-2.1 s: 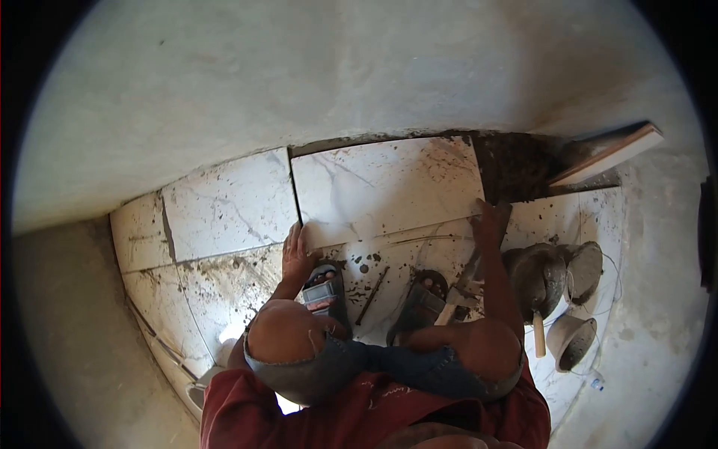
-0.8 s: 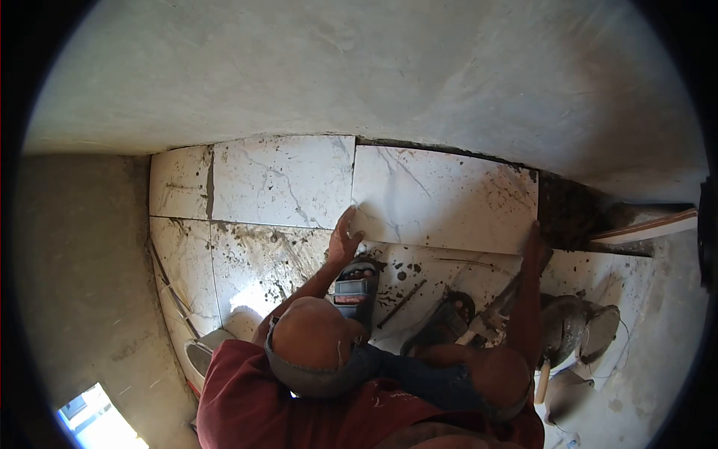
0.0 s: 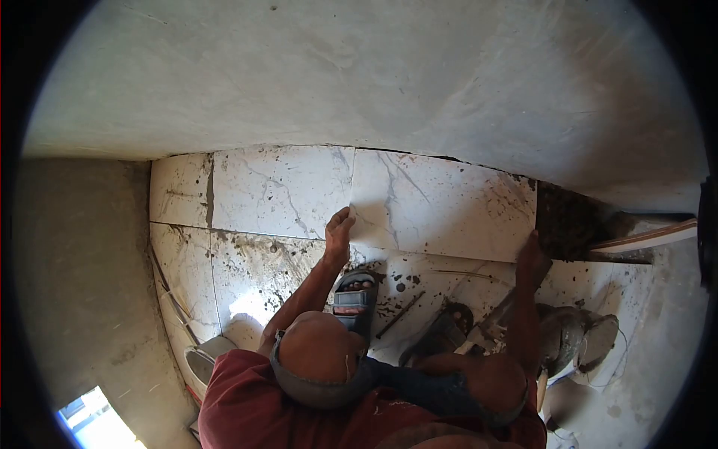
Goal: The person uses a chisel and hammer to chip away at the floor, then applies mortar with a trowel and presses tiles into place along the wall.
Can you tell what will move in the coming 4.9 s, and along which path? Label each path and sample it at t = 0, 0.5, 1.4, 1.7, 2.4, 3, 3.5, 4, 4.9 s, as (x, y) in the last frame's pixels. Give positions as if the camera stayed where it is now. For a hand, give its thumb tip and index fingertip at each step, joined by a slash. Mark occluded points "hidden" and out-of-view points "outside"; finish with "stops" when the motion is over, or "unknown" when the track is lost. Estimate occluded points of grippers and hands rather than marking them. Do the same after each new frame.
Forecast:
large white marble-patterned tile: (445, 204) (441, 207) (441, 204) (429, 201) (443, 202) stops
wooden-handled hammer with flat blade: (475, 338) (475, 338) (475, 338) (475, 338) (472, 346) (469, 354) (504, 351) (532, 292) (551, 240)
left hand: (352, 215)/(352, 207) (356, 218)/(353, 207) (362, 242)/(364, 214) (363, 244)/(368, 210) (365, 242)/(372, 206) (362, 242)/(369, 211) (359, 241)/(367, 209) stops
right hand: (534, 228)/(530, 242) (532, 229)/(530, 233) (515, 243)/(530, 231) (522, 203)/(552, 192) (458, 217)/(478, 197) (495, 354)/(499, 348) (472, 354)/(482, 343) (539, 294)/(545, 282) (549, 229)/(552, 226)

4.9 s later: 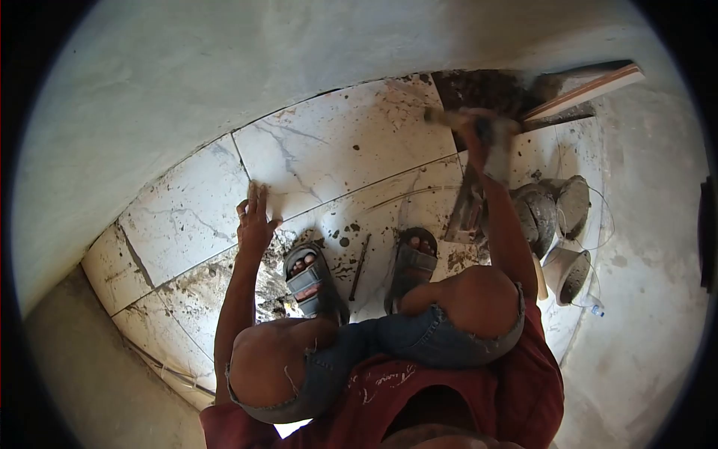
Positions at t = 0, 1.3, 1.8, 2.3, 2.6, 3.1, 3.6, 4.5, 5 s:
wooden-handled hammer with flat blade: (477, 126) (341, 128) (335, 144) (323, 172) (269, 199) (227, 197) (212, 179) (203, 171) (212, 195)
left hand: (277, 222)/(265, 184) (277, 220)/(262, 183) (278, 223)/(263, 184) (264, 231)/(245, 212) (278, 250)/(259, 234) (281, 246)/(259, 229) (280, 248)/(257, 230) (193, 254)/(160, 244) (193, 253)/(158, 242)
right hand: (468, 115)/(470, 110) (318, 133)/(318, 113) (317, 154)/(317, 136) (307, 181)/(305, 161) (255, 214)/(242, 196) (217, 214)/(207, 199) (191, 199)/(187, 183) (186, 181)/(184, 168) (199, 207)/(193, 194)

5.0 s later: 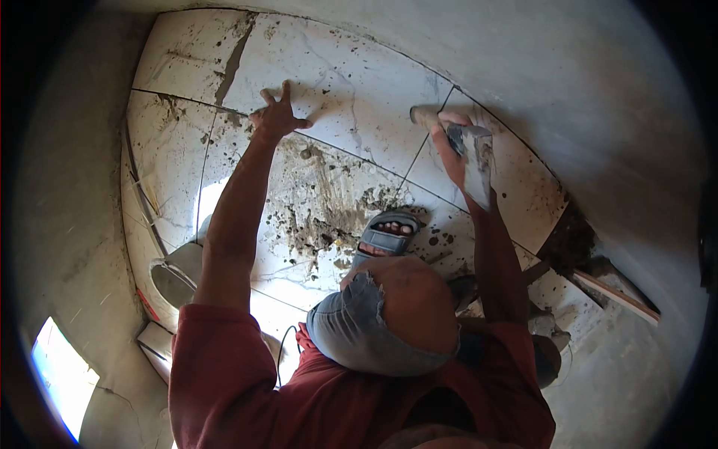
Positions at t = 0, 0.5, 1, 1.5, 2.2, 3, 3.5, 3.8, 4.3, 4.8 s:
wooden-handled hammer with flat blade: (454, 132) (429, 142) (467, 120) (475, 114) (463, 108) (389, 66) (309, 24) (271, 13) (250, 7) (242, 11)
left hand: (309, 121)/(284, 75) (310, 122)/(284, 78) (310, 123)/(284, 79) (327, 107)/(313, 68) (375, 97)/(368, 61) (216, 165)/(200, 170) stops
right hand: (438, 126)/(447, 113) (406, 141)/(412, 125) (451, 109)/(460, 99) (458, 103)/(469, 94) (446, 102)/(455, 87) (365, 64)/(370, 50) (290, 31)/(290, 18) (256, 18)/(257, 6) (234, 19)/(239, 13) (224, 20)/(231, 10)

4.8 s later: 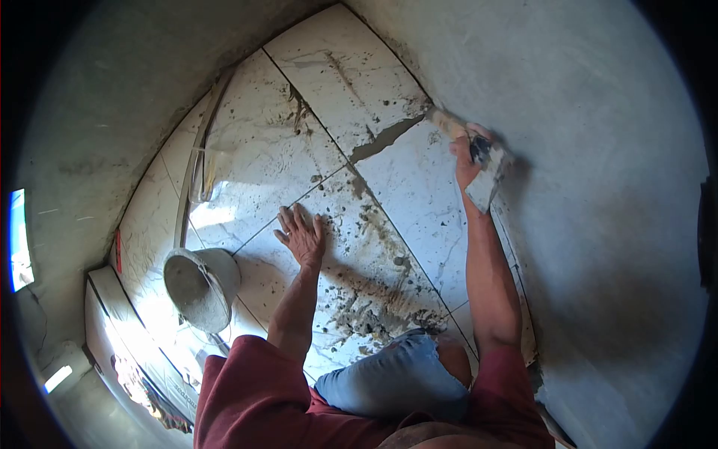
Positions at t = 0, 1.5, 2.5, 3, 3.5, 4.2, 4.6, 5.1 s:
wooden-handled hammer with flat blade: (475, 145) (460, 145) (466, 154) (477, 156) (486, 174) (522, 270) (527, 292) (522, 353)
right hand: (458, 135)/(465, 128) (446, 137)/(450, 129) (449, 149)/(452, 141) (464, 149)/(468, 141) (473, 165)/(478, 157) (514, 260)/(520, 254) (518, 288)/(525, 281) (515, 345)/(517, 340)

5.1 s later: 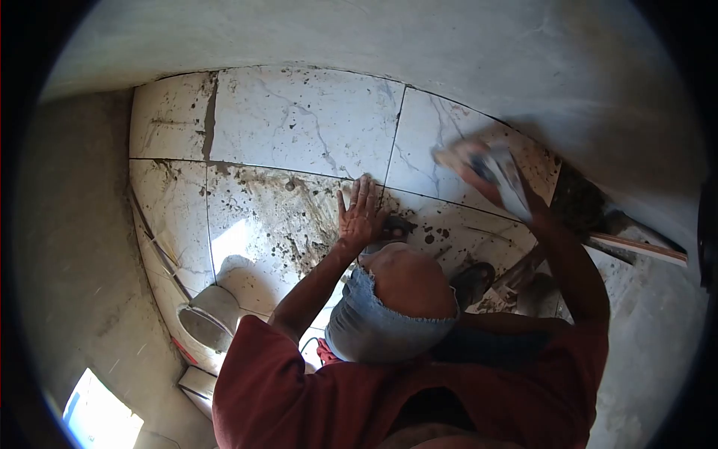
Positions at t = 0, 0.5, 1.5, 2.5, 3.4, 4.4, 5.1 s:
large white marble-patterned tile: (471, 148) (471, 148) (471, 148) (466, 157) (472, 181) (511, 160) (566, 179)
wooden-handled hammer with flat blade: (482, 166) (523, 293) hidden hidden hidden hidden hidden
left hand: (388, 210)/(373, 180) (387, 208)/(383, 177) (414, 192)/(402, 173) (401, 212)/(384, 182) (407, 203)/(406, 208) (444, 143)/(433, 127) (534, 153)/(524, 142)
right hand: (457, 164)/(461, 156) (486, 330)/(490, 313) (540, 236)/(552, 231) (544, 211)/(547, 213) (558, 224)/(558, 221) (613, 200)/(600, 195) (645, 221)/(633, 219)

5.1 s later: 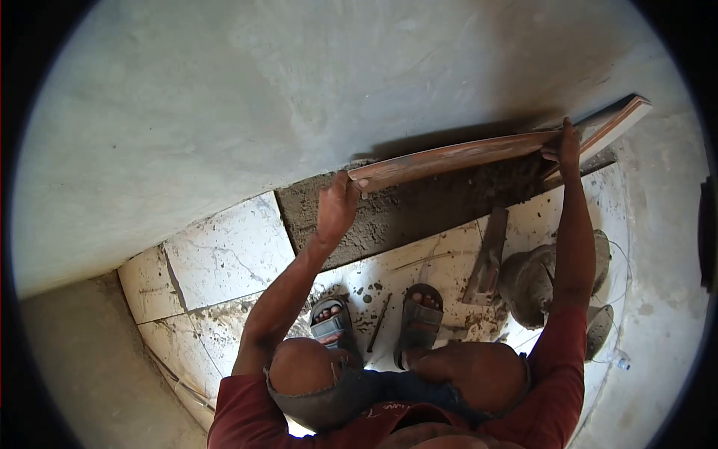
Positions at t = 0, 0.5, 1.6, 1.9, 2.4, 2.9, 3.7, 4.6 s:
wooden-handled mortar trowel: (548, 320) (548, 320) (548, 320) (548, 320) (545, 311) (571, 303) (559, 312) (561, 313)
left hand: (364, 178)/(350, 177) (356, 192)/(347, 184) (309, 252)/(297, 250) (317, 250)/(310, 242) (314, 253)/(303, 244) (313, 252)/(300, 247) (315, 252)/(299, 248) (307, 256)/(295, 248)
right hand: (564, 117)/(557, 127) (553, 113)/(552, 112) (458, 318)/(459, 313) (482, 319)/(482, 314) (545, 321)/(556, 316) (568, 327)/(577, 319) (557, 338)/(561, 334) (557, 338)/(559, 335)

